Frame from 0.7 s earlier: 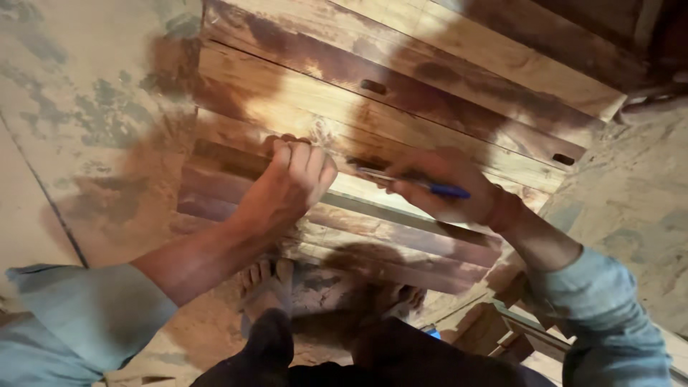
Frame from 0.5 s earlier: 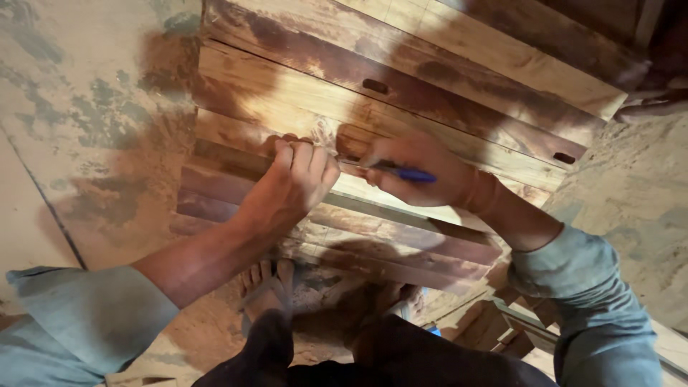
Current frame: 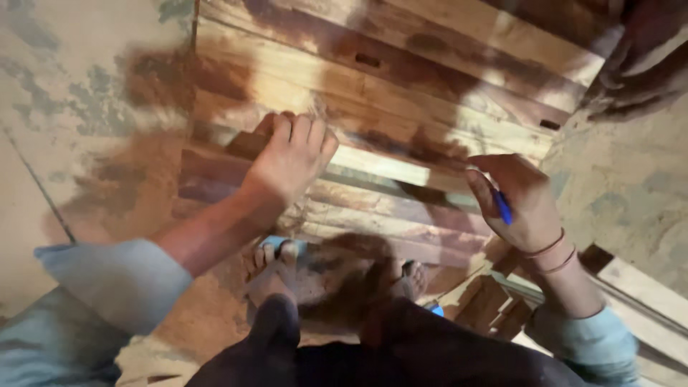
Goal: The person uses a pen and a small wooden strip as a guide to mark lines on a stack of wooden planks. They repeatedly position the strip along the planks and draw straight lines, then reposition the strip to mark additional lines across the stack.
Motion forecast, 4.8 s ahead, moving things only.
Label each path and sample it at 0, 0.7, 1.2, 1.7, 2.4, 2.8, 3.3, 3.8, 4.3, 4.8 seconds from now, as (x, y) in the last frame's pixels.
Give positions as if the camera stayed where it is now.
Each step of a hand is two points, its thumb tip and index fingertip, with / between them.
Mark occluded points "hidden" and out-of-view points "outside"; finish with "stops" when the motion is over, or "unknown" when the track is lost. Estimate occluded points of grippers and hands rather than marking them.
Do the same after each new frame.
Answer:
blue pen: (496, 197) (502, 252) (515, 230) (482, 253) (521, 214) (522, 212) (523, 210) (522, 215) (529, 220) (544, 210)
pale wooden guide strip: (360, 162) (358, 217) (359, 205) (377, 209) (393, 180) (396, 180) (393, 187) (384, 195) (378, 197) (384, 198)
reddish-brown wooden plank: (339, 197) (339, 197) (359, 180) (358, 165) stops
left hand: (312, 154)/(316, 130) (280, 216)/(264, 171) (231, 145)/(163, 109) (301, 200)/(313, 174) (303, 167)/(310, 157) (308, 165)/(316, 152) (308, 167)/(317, 152) (304, 179)/(313, 153) (299, 180)/(306, 159) (296, 177)/(306, 155)
right hand: (471, 184)/(475, 166) (468, 256)/(496, 235) (501, 214)/(512, 209) (465, 257)/(479, 237) (503, 223)/(515, 201) (505, 222)/(518, 197) (510, 221)/(519, 197) (508, 224)/(511, 199) (519, 218)/(522, 198) (538, 215)/(527, 209)

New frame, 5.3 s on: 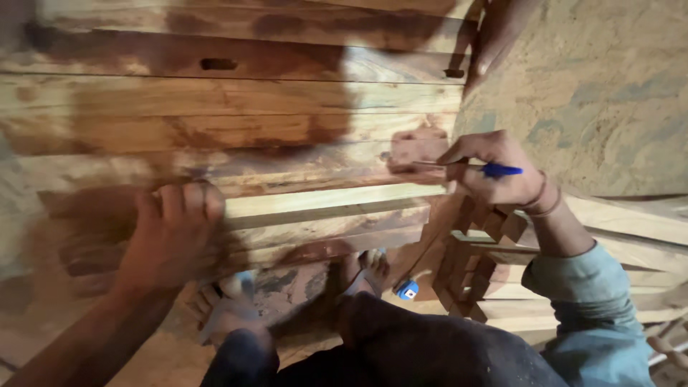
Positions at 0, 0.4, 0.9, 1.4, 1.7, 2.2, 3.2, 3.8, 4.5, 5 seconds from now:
blue pen: (475, 168) (298, 179) (328, 181) (441, 175) (435, 216) (421, 235) (441, 199) (420, 201) (435, 203) (442, 205)
pale wooden guide strip: (310, 200) (262, 208) (259, 209) (300, 184) (300, 244) (292, 256) (283, 202) (289, 225) (305, 222) (307, 223)
mottled tan wooden plank: (263, 235) (263, 235) (263, 235) (263, 235) (263, 235) (263, 235) (248, 204) (257, 206) stops
left hand: (197, 223)/(198, 190) (201, 217)/(198, 182) (199, 214)/(193, 178) (230, 209)/(207, 181) (213, 280)/(202, 222) (196, 290)/(200, 245) (75, 226)/(11, 202) (211, 258)/(186, 228) (203, 231)/(205, 217) (206, 241)/(209, 214)
right hand: (464, 170)/(446, 165) (284, 191)/(276, 184) (320, 184)/(313, 174) (420, 190)/(426, 162) (415, 243)/(423, 210) (403, 248)/(409, 219) (425, 202)/(443, 180) (404, 221)/(415, 194) (426, 211)/(426, 192) (431, 214)/(427, 191)

